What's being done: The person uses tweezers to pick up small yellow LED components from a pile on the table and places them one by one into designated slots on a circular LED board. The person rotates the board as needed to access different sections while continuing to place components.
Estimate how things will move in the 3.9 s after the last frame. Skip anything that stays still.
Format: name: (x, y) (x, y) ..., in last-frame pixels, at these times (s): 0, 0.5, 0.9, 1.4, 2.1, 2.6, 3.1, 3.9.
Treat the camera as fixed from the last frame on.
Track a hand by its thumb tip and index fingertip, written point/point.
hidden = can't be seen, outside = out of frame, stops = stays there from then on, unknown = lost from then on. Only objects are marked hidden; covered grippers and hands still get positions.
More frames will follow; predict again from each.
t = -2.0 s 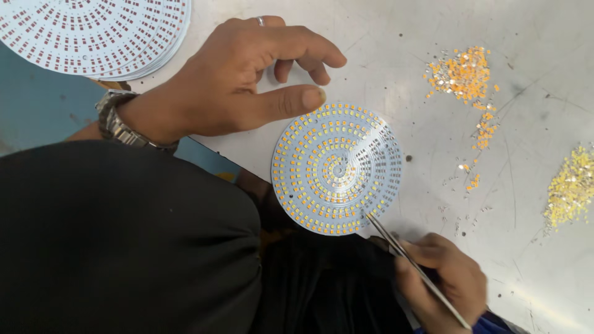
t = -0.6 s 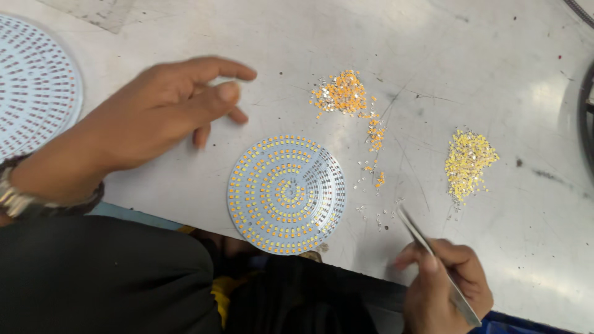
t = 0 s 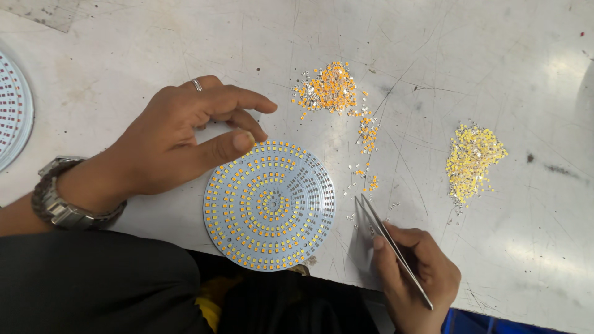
metal tweezers: (397, 253) (396, 249) (390, 246) (365, 296) (399, 287) (405, 241) (399, 241) (374, 290)
left hand: (251, 147)/(269, 111) (240, 154)/(263, 116) (239, 152)/(263, 118) (263, 143)/(276, 112) (259, 138)/(270, 115) (249, 140)/(265, 119) (247, 140)/(264, 121) (262, 142)/(270, 117)
right hand: (383, 237)/(391, 231) (379, 234)/(388, 227) (375, 233)/(383, 227) (350, 282)/(362, 284) (380, 260)/(387, 260) (388, 226)/(395, 223) (382, 227)/(389, 219) (358, 277)/(371, 272)

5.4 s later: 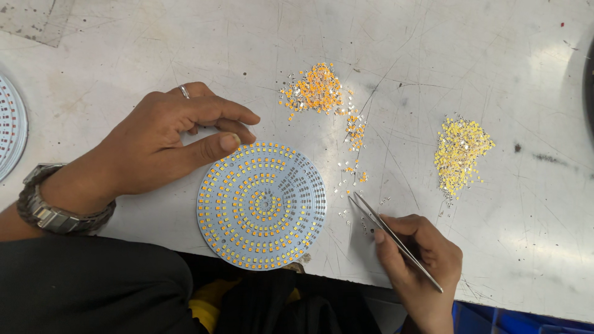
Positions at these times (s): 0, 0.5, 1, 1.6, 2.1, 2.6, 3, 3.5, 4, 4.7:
metal tweezers: (397, 243) (401, 239) (399, 237) (384, 283) (390, 279) (385, 279) (384, 281) (382, 283) (411, 248) (413, 243)
small orange-yellow LED chip: hidden hidden (354, 188) (325, 239) (330, 235) (324, 235) (324, 235) (324, 235) hidden hidden
left hand: (236, 146)/(253, 125) (239, 146)/(255, 124) (243, 147)/(258, 123) (259, 144)/(267, 116) (261, 144)/(269, 116) (262, 144)/(269, 116) (260, 143)/(267, 115) (259, 141)/(267, 113) (250, 145)/(259, 118) (246, 151)/(260, 121)
right hand: (378, 230)/(385, 222) (382, 226)/(389, 217) (382, 226)/(388, 217) (364, 269)/(373, 264) (366, 266)/(376, 259) (360, 269)/(369, 258) (360, 270)/(369, 259) (357, 270)/(367, 262) (392, 232)/(397, 231) (396, 226)/(401, 225)

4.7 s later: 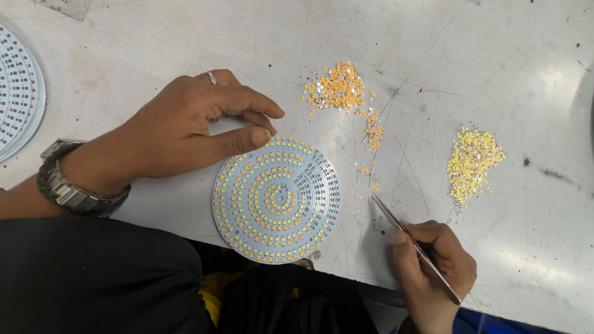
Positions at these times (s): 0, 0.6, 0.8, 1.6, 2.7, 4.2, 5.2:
metal tweezers: (417, 250) (408, 243) (408, 239) (378, 263) (401, 245) (376, 251) (412, 241)
left hand: (266, 146)/(278, 118) (263, 147)/(276, 118) (265, 145)/(276, 117) (279, 138)/(286, 112) (272, 141)/(280, 114) (279, 143)/(285, 114) (251, 164)/(273, 115)
right hand: (401, 231)/(406, 231) (391, 226)/(397, 223) (393, 226)/(398, 220) (356, 253)/(364, 245) (382, 232)/(389, 227) (357, 240)/(363, 235) (394, 228)/(401, 223)

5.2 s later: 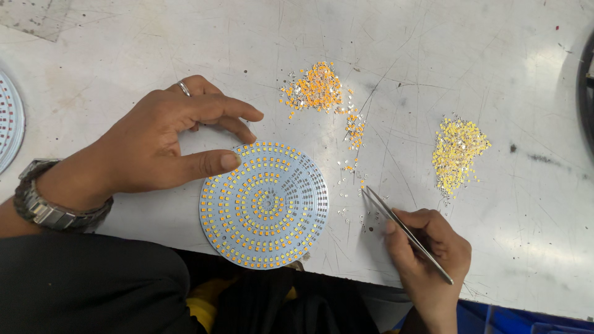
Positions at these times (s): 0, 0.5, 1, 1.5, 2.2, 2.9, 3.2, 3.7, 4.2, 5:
metal tweezers: (408, 236) (411, 248) (379, 278) (408, 293) (417, 235) (404, 230) (400, 233) (351, 272) (404, 233) (391, 233)
round LED board with yellow chips: (265, 205) (265, 205) (265, 205) (268, 200) (243, 179) (243, 184) stops
left hand: (238, 169)/(257, 119) (242, 166)/(258, 118) (249, 164)/(263, 119) (252, 141)/(258, 104) (233, 115)/(240, 81) (226, 134)/(237, 92) (235, 135)/(243, 92) (254, 128)/(257, 89) (245, 136)/(249, 95) (244, 138)/(250, 98)
right hand: (390, 223)/(397, 218) (390, 233)/(397, 229) (355, 265)/(366, 257) (408, 290)/(400, 280) (402, 218)/(407, 218) (388, 214)/(393, 209) (384, 219)/(390, 214) (333, 253)/(347, 257) (387, 218)/(391, 217) (374, 219)/(379, 216)

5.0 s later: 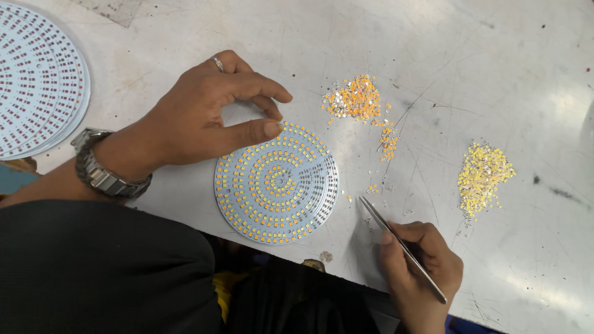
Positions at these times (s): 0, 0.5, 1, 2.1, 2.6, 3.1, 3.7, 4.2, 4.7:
metal tweezers: (404, 250) (390, 250) (392, 253) (408, 245) (385, 256) (353, 272) (411, 252) (406, 240) (409, 254)
left hand: (279, 139)/(287, 101) (281, 139)/(287, 104) (284, 139)/(290, 103) (276, 143)/(285, 104) (283, 136)/(289, 101) (292, 134)/(294, 100) (284, 142)/(291, 103) (272, 151)/(287, 108) (279, 146)/(293, 105)
right hand: (387, 233)/(392, 231) (373, 235)/(380, 231) (373, 238)/(381, 232) (393, 228)/(399, 227) (366, 238)/(372, 234) (336, 250)/(348, 256) (395, 232)/(401, 228) (390, 225)/(395, 220) (393, 234)/(400, 234)

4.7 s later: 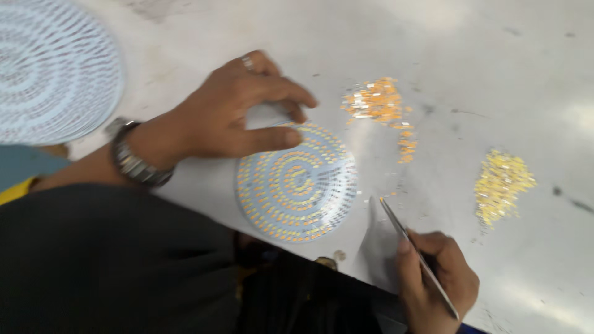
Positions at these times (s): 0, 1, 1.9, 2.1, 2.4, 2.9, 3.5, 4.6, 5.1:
metal tweezers: (420, 260) (390, 259) (423, 248) (428, 250) (426, 248) (375, 264) (372, 273) hidden hidden
small orange-yellow LED chip: hidden hidden (386, 195) (390, 195) (388, 194) (325, 214) hidden hidden hidden
left hand: (298, 145)/(312, 105) (307, 145)/(315, 108) (290, 154)/(309, 111) (289, 155)/(308, 111) (290, 153)/(308, 111) (303, 149)/(316, 107) (307, 149)/(319, 107) (316, 119)/(326, 88) (311, 86)/(316, 65)
right hand: (406, 238)/(412, 239) (368, 241)/(374, 236) (405, 230)/(413, 227) (412, 232)/(418, 230) (411, 233)/(416, 229) (356, 251)/(365, 246) (353, 257)/(366, 257) unknown

